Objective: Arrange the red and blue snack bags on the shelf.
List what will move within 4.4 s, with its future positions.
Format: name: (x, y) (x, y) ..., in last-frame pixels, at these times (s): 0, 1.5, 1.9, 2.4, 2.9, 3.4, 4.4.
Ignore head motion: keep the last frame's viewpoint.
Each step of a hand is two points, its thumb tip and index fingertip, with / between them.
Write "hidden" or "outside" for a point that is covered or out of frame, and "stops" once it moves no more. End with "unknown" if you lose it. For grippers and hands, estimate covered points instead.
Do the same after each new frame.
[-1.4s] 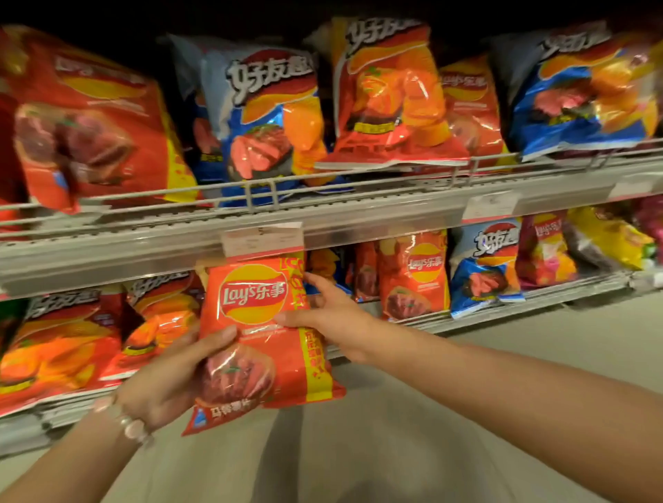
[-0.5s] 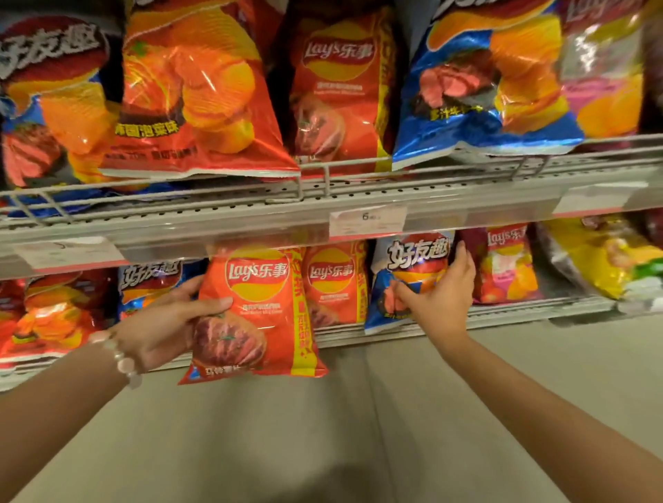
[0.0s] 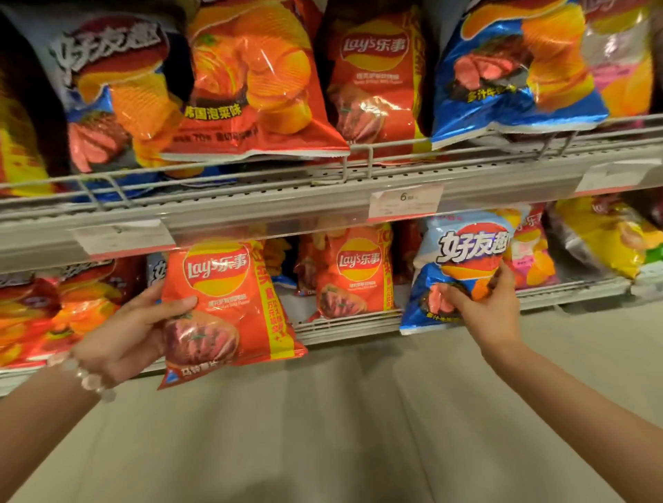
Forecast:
red Lay's chip bag: (226, 308) (249, 320) (392, 282) (437, 261) (428, 271) (430, 267) (437, 267)
blue steak-flavour chip bag: (458, 270) hidden (253, 289) stops
left hand: (204, 311)/(213, 280) (212, 332)/(235, 293) (307, 283)/(298, 246) (288, 229)/(329, 154) (282, 199)/(322, 157) (309, 241)/(322, 147) (321, 197)/(334, 141)
right hand: (437, 289)/(480, 259) (241, 305)/(292, 264) (388, 263)/(419, 234) (441, 253)/(454, 238) (435, 254)/(466, 245) (444, 259)/(462, 243) (505, 54)/(515, 77)

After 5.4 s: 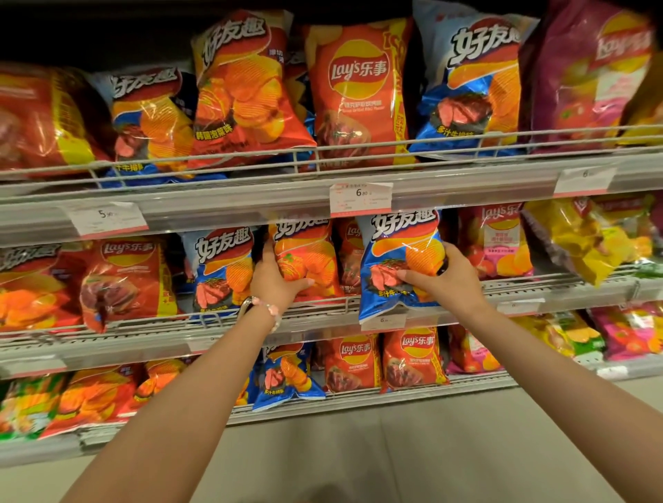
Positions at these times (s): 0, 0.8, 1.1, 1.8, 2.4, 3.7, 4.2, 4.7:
blue steak-flavour chip bag: (401, 261) (337, 258) (305, 258) (308, 262) stops
orange-red kimchi chip bag: (306, 257) (236, 283) (230, 286) (242, 289) (252, 280) (124, 279) (118, 277) (109, 273)
red Lay's chip bag: (126, 282) (126, 282) (126, 282) (126, 282) (133, 281) outside (110, 311) (278, 288)
left hand: (315, 280)/(267, 238) (234, 305)/(201, 260) (230, 310)/(193, 264) (239, 314)/(204, 269) (137, 287)/(73, 273) outside (100, 351)/(37, 293) (275, 317)/(252, 263)
right hand: (397, 272)/(423, 246) (335, 252)/(361, 247) (295, 256)/(322, 268) (232, 290)/(271, 246) (247, 279)/(282, 237) (110, 277)/(160, 243) (77, 308)/(154, 256) (268, 281)/(303, 247)

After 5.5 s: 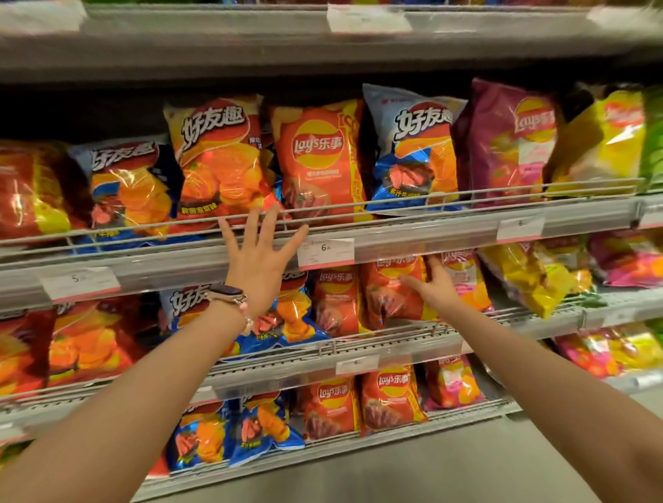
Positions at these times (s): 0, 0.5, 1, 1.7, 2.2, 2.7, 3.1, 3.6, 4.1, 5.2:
blue steak-flavour chip bag: (414, 148) (414, 148) (414, 148) (412, 153) (403, 133) (366, 143) (244, 143) (215, 159) stops
orange-red kimchi chip bag: (222, 161) (222, 161) (222, 161) (222, 161) (226, 163) (211, 141) (79, 152) (23, 169) (73, 157) (101, 163)
red Lay's chip bag: (31, 192) (31, 192) (31, 192) (31, 192) (31, 192) (31, 192) (31, 192) (31, 192) (31, 192) (2, 189)
left hand: (259, 272)/(300, 221) (257, 271)/(300, 221) (275, 271)/(255, 173) (264, 269)/(235, 171) (261, 180)/(182, 138) (226, 146)/(160, 99) (94, 165)/outside (35, 190)/outside (87, 184)/outside outside
right hand: (397, 277)/(419, 254) (401, 292)/(412, 278) (338, 234)/(339, 221) (382, 168)/(435, 114) (379, 140)/(435, 77) (340, 157)/(387, 80) (210, 145)/(264, 77) (177, 169)/(216, 112) (112, 140)/(159, 95) (66, 146)/(132, 114)

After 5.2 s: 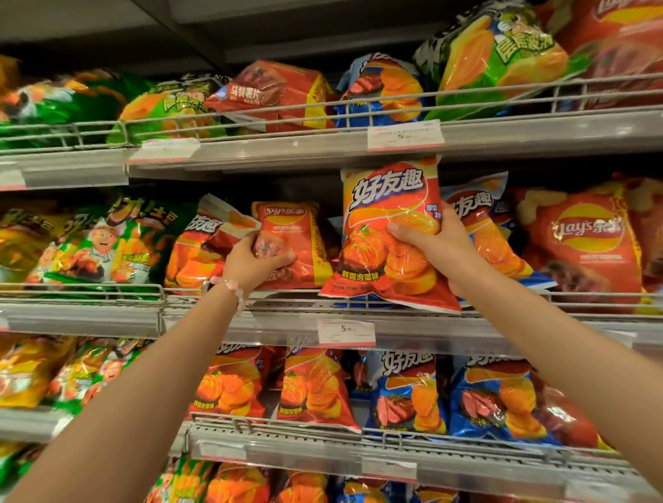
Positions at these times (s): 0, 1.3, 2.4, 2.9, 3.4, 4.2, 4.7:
orange-red kimchi chip bag: (392, 234) (322, 223) (307, 249) stops
red Lay's chip bag: (288, 246) (232, 226) (408, 237) (649, 226) outside outside outside
left hand: (298, 254)/(259, 233) (217, 248)/(211, 220) (405, 282)/(363, 210) (582, 333)/(554, 222) (554, 334)/(530, 250) (558, 333)/(522, 249) (650, 197)/(627, 180)
right hand: (389, 223)/(421, 197) (304, 214)/(347, 201) (399, 246)/(440, 200) outside outside outside outside

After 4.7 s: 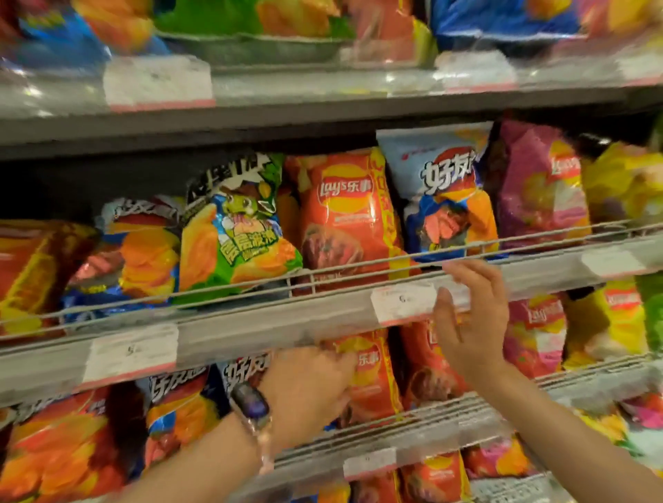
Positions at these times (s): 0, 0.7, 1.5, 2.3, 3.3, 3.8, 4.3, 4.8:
blue steak-flavour chip bag: (443, 192) (442, 211) (439, 212) (437, 202) (249, 240) (244, 257) (277, 261) (277, 261)
green turtle chip bag: (236, 230) (236, 230) (240, 228) (236, 217) (15, 229) outside (87, 221) (121, 237)
red Lay's chip bag: (33, 278) (33, 278) (33, 278) (33, 278) (33, 278) (33, 278) (33, 278) (1, 288)
left hand: (359, 385)/(350, 359) (356, 281)/(360, 174) (284, 208)/(209, 198) (279, 184)/(188, 197) (54, 224)/outside outside (74, 218)/(19, 202) outside
right hand: (444, 283)/(449, 256) (419, 200)/(469, 166) (441, 201)/(452, 179) (436, 172)/(454, 148) (229, 193)/(263, 195) (216, 230)/(273, 217) (33, 204)/(148, 201) (118, 218)/(171, 205)

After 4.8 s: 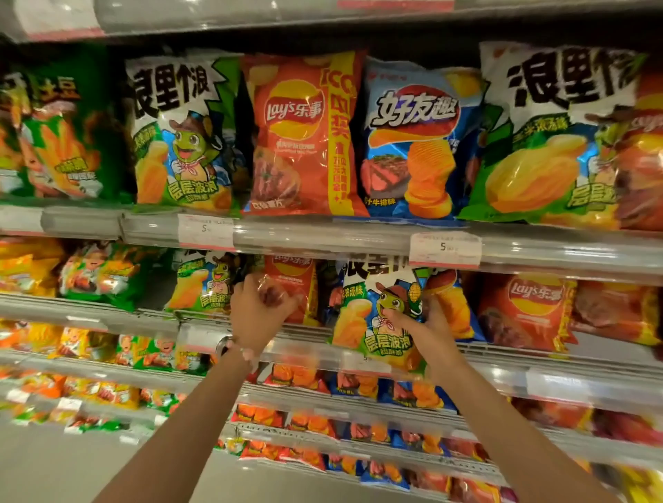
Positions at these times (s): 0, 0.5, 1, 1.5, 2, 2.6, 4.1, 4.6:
green turtle chip bag: (381, 311) (358, 304) (321, 294) (288, 289) stops
red Lay's chip bag: (287, 288) (291, 289) (246, 285) (226, 290) (292, 298) (417, 325) (604, 317) (616, 317)
left hand: (303, 295)/(271, 288) (282, 296)/(265, 287) (223, 293)/(213, 280) (195, 309)/(187, 291) (261, 318)/(255, 291) (407, 370)/(394, 306) (500, 347)/(552, 298) (586, 377)/(589, 301)
right hand: (388, 309)/(409, 290) (358, 297)/(381, 282) (328, 284)/(349, 272) (289, 276)/(309, 274) (266, 282)/(311, 260) (410, 318)/(470, 289) (635, 327)/outside outside

